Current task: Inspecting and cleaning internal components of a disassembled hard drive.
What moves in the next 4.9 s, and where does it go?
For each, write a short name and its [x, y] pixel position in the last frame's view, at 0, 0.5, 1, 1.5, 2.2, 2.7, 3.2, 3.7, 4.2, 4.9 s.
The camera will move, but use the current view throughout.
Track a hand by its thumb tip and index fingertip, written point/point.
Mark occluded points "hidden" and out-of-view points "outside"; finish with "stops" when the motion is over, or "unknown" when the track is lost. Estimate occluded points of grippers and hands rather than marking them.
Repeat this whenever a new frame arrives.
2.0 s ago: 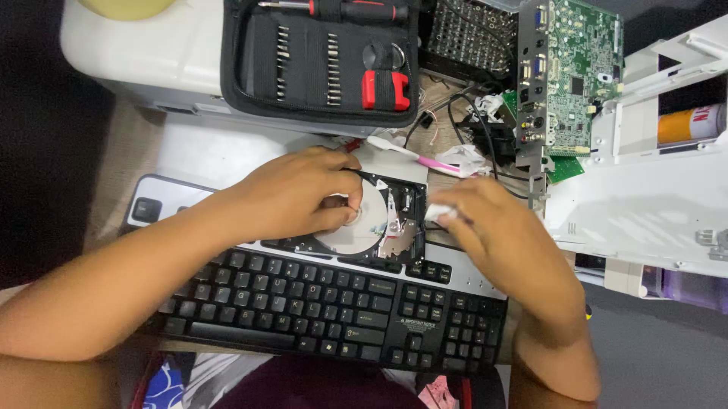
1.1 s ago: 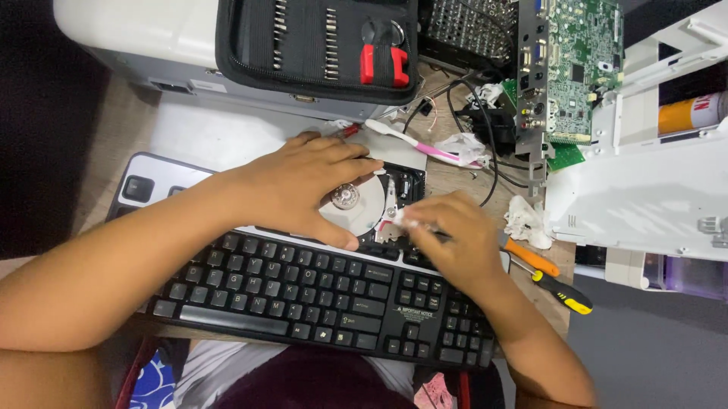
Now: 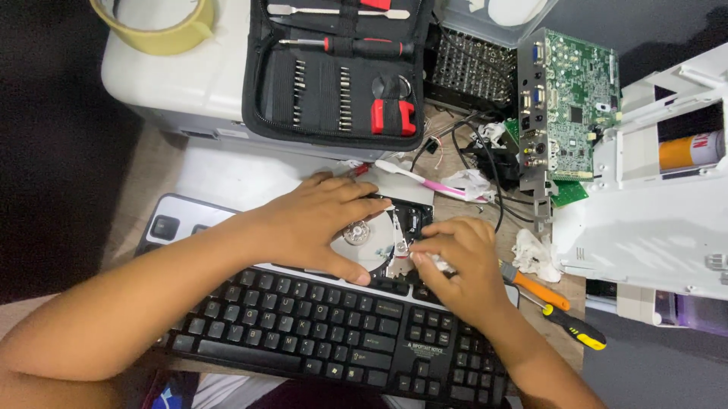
left hand: [360, 284]/[383, 203] [361, 287]/[382, 200] [360, 287]/[382, 202] [362, 289]/[384, 203] [363, 290]/[383, 203] [362, 289]/[384, 203] [373, 293]/[380, 210] stops

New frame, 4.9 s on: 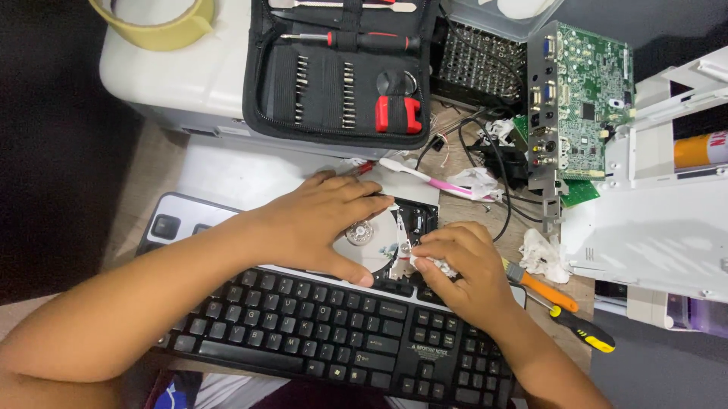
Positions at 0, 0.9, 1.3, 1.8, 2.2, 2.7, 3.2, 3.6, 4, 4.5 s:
right hand: [416, 259]/[414, 252] [417, 259]/[413, 252] [418, 259]/[414, 253] [412, 272]/[408, 262] [424, 252]/[423, 241] [420, 262]/[420, 254] [424, 261]/[436, 241] [423, 275]/[421, 257] [430, 264]/[432, 251] [421, 271]/[420, 254]

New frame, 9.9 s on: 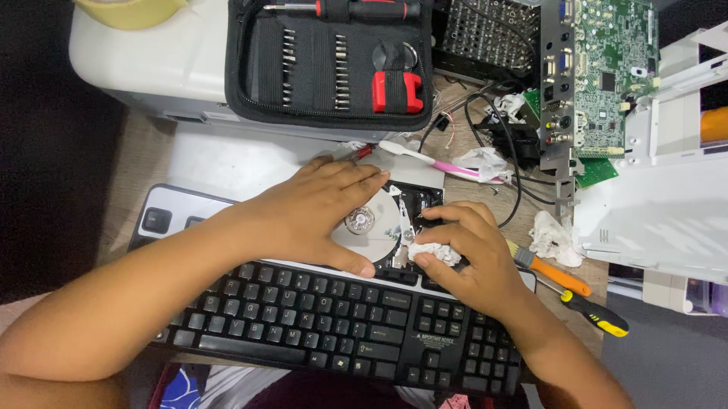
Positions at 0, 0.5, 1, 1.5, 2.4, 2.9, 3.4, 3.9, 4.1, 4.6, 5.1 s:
crumpled white tissue: [435, 253] [443, 242] [446, 241] [424, 259] [405, 257] [406, 258] [440, 230] [423, 243] stops
right hand: [418, 259]/[419, 241] [424, 248]/[432, 231] [430, 245]/[437, 229] [415, 264]/[417, 253] [415, 264]/[412, 253] [417, 269]/[415, 263] [449, 237]/[450, 233] [429, 252]/[433, 248] [426, 247]/[426, 237] [427, 245]/[429, 240] [423, 250]/[423, 243]

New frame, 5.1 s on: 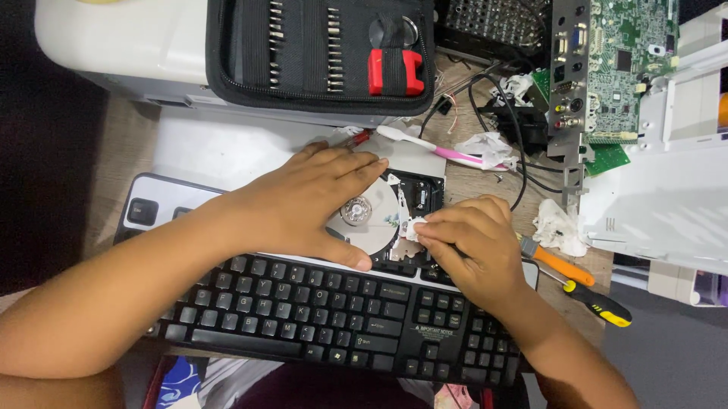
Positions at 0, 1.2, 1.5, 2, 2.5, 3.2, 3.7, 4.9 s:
crumpled white tissue: [415, 229] [421, 225] [422, 223] [421, 241] [417, 243] [431, 234] [433, 226] [440, 223]
right hand: [421, 239]/[421, 231] [427, 233]/[428, 227] [428, 231]/[429, 225] [411, 254]/[403, 224] stops

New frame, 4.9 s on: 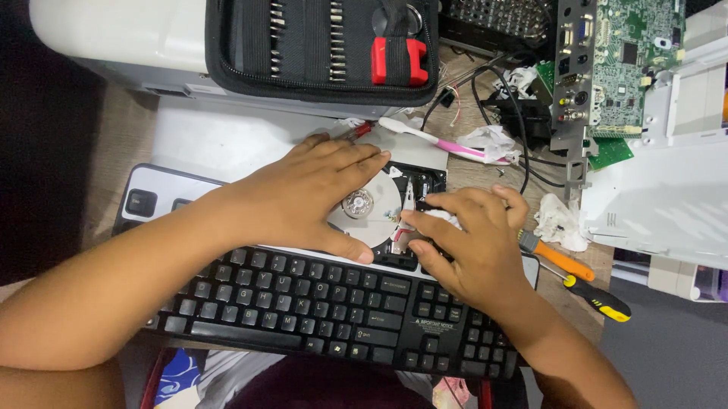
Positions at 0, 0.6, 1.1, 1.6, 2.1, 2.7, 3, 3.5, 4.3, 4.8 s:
silver hard drive actuator arm: [408, 204] [397, 210] [401, 214] stops
left hand: [366, 262]/[382, 156] [366, 264]/[382, 155] [368, 264]/[382, 155] [362, 262]/[377, 202] [355, 265]/[371, 189] [356, 266]/[370, 202] [356, 266]/[364, 198] [355, 268]/[359, 175] [380, 221]/[347, 199] [383, 239]/[345, 222]
right hand: [410, 244]/[405, 217] [412, 247]/[402, 221] [414, 240]/[416, 230] [407, 246]/[406, 232] [415, 235]/[419, 213] stops

